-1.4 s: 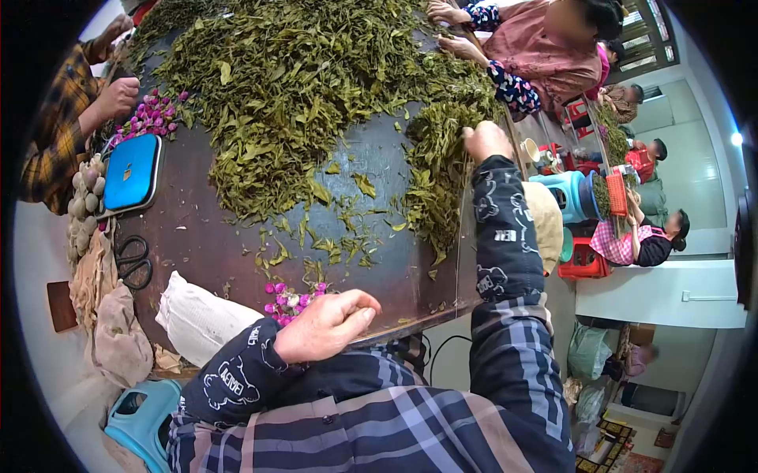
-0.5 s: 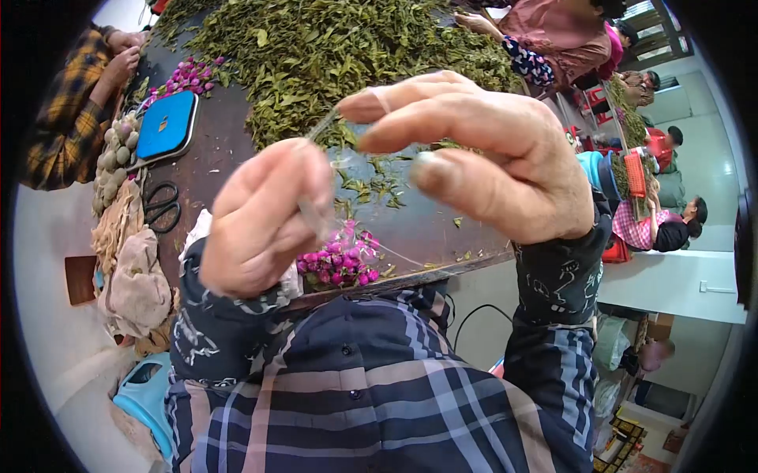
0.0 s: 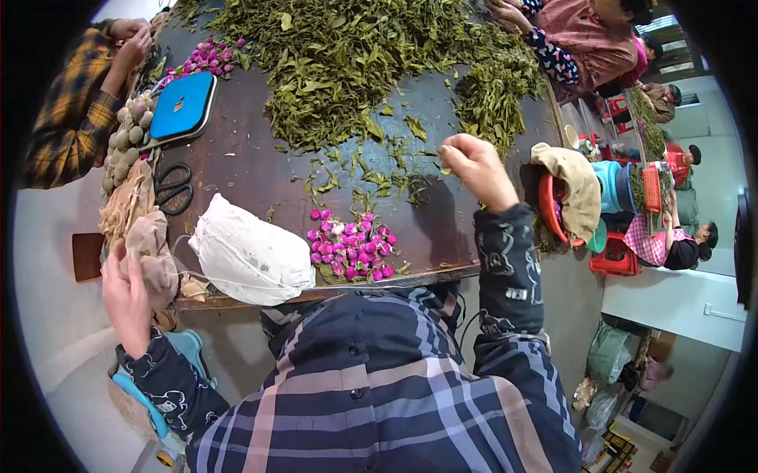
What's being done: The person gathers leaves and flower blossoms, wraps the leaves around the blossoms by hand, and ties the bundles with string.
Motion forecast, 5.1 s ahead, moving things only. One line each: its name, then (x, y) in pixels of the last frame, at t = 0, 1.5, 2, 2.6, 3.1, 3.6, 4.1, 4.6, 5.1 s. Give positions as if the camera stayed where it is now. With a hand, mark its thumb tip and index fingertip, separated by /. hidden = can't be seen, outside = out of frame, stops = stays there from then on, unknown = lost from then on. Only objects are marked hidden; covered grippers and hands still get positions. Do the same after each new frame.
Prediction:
bunch of green tea leaves: hidden hidden hidden hidden (397, 167) (373, 131) (382, 152) (314, 114) (332, 123)
left hand: (133, 250)/(135, 238) (238, 232)/(235, 236) (240, 232)/(238, 236) (242, 232)/(238, 238) (251, 193)/(262, 177) (382, 134)/(398, 138) (379, 161)/(380, 166) (311, 113)/(324, 131) (338, 132)/(340, 147)
right hand: (445, 153)/(438, 153) (371, 170)/(381, 168) (323, 175)/(336, 174) (434, 183)/(440, 183) (406, 176)/(412, 176) (382, 152)/(380, 147) (389, 156)/(389, 154) (385, 114)/(395, 120) (398, 147)/(411, 151)

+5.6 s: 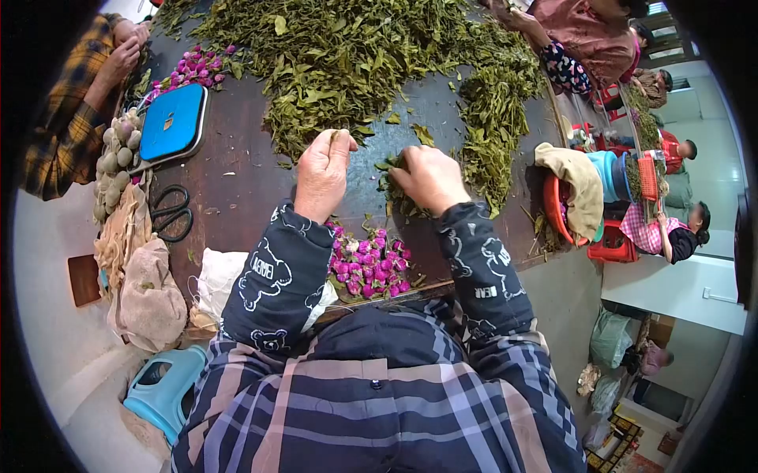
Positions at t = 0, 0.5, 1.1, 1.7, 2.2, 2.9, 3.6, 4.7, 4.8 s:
bunch of green tea leaves: (335, 136) (378, 174) (331, 148) (380, 184) (353, 163) (349, 172) (344, 171) (381, 167) (369, 159)
left hand: (342, 136)/(352, 151) (374, 155)/(380, 175) (317, 126)/(332, 140) (373, 152)/(383, 174) (343, 135)/(356, 153) (340, 138)/(347, 155) (337, 134)/(350, 141) (382, 176)/(387, 178) (380, 167)/(387, 165)
right hand: (403, 165)/(416, 167) (398, 159)/(390, 150) (429, 196)/(429, 197) (397, 168)/(392, 160) (432, 200)/(437, 180) (450, 155)/(461, 139) (436, 169)/(440, 153) (445, 123)/(450, 128) (466, 130)/(468, 134)

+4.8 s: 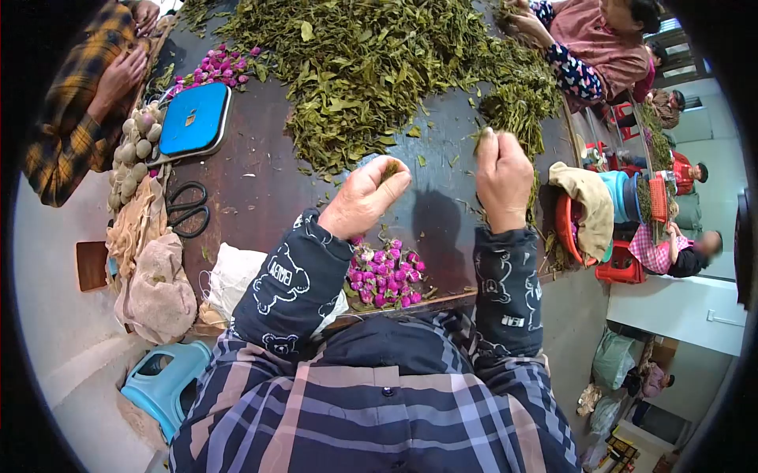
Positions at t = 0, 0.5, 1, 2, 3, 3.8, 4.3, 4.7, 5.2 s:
bunch of green tea leaves: (390, 171) (393, 179) (408, 191) (407, 202) (408, 196) (357, 144) (363, 151) (350, 145) (368, 153)
left hand: (400, 179)/(408, 178) (404, 182)/(413, 165) (414, 199)/(427, 184) (414, 215)/(428, 192) (416, 208)/(419, 217) (369, 146)/(378, 157) (373, 148)/(383, 159) (359, 142)/(372, 152) (378, 153)/(388, 160)
right hand: (485, 148)/(487, 152) (431, 176)/(428, 181) (419, 196)/(420, 204) (430, 201)/(430, 209) (460, 218)/(459, 202) (406, 112)/(415, 112) (446, 168)/(450, 174) (464, 205)/(464, 208) (440, 207)/(443, 202)

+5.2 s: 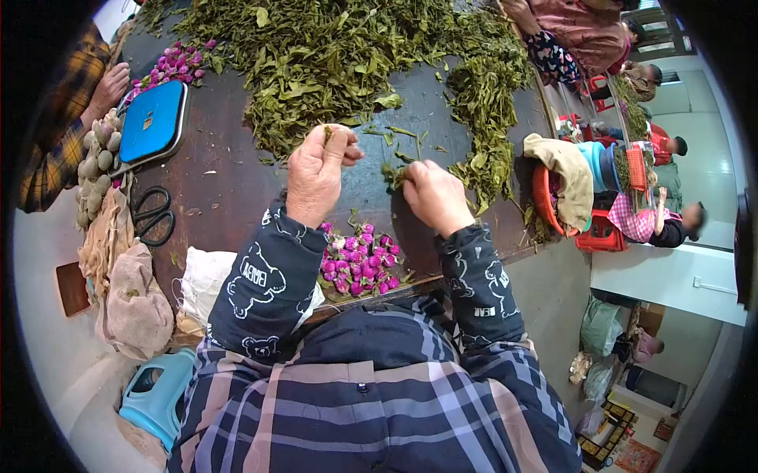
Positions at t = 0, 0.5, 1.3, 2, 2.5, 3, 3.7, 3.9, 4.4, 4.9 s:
bunch of green tea leaves: (329, 135) (348, 159) (348, 144) (323, 133) (317, 136) (348, 139) (329, 132) (305, 127) (304, 147) (324, 166)
left hand: (340, 134)/(351, 141) (348, 136)/(362, 137) (347, 129)/(364, 136) (333, 127)/(344, 130) (331, 131)/(339, 139) (356, 136)/(361, 142) (340, 132)/(340, 133) (315, 115)/(329, 121) (300, 117)/(316, 125) (312, 120)/(326, 129)
right hand: (411, 186)/(414, 180) (392, 154)/(385, 150) (360, 144)/(355, 143) (391, 122)/(400, 122) (418, 173)/(427, 171) (388, 150)/(383, 143) (400, 172)/(400, 168) (390, 171)/(393, 169) (381, 145)/(389, 145) (465, 187)/(470, 189)

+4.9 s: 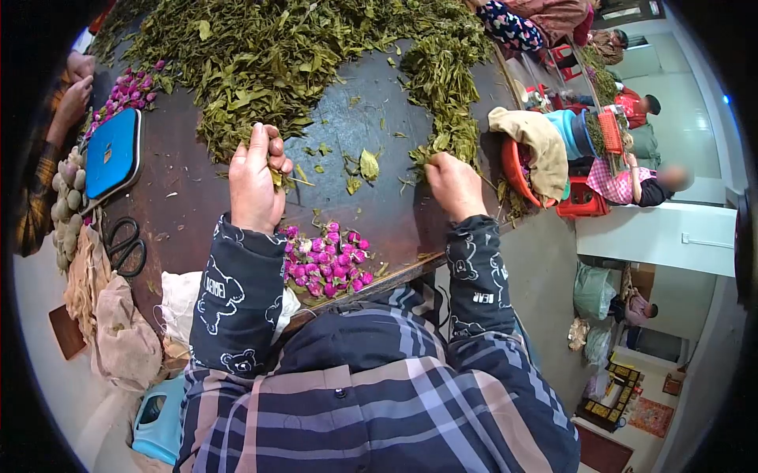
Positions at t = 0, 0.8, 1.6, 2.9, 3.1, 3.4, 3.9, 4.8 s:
bunch of green tea leaves: (276, 171) (264, 156) (305, 155) (284, 145) (291, 147) (270, 142) (281, 141) (259, 135)
left hand: (258, 127)/(274, 133) (248, 129)/(264, 129) (323, 160)/(327, 167) (297, 138)/(308, 144) (294, 133)/(309, 137) (282, 135)/(294, 144) (289, 137)/(299, 147) (274, 132)/(281, 126)
right hand: (430, 171)/(435, 171) (316, 168)/(307, 145) (327, 145)/(320, 133) (414, 93)/(418, 93) (343, 134)/(347, 130) (330, 115)/(325, 118) (326, 121)/(338, 128) (351, 147)/(362, 145)

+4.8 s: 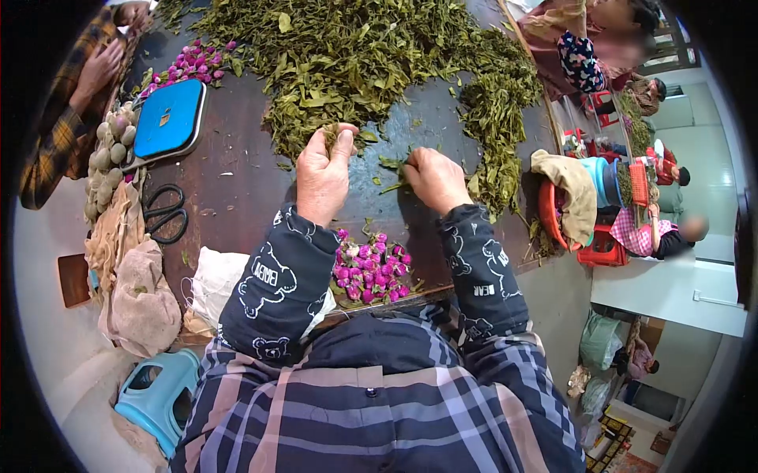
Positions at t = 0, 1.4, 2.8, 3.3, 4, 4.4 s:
bunch of green tea leaves: (332, 137) (362, 157) (337, 142) stops
left hand: (348, 137)/(355, 133) (375, 155)/(376, 170) (351, 137)/(360, 141) stops
right hand: (410, 166)/(419, 166) (393, 163)/(395, 148) (421, 173)/(423, 182) (539, 240)/(486, 286) (613, 424)/(562, 436) (587, 449)/(555, 454)

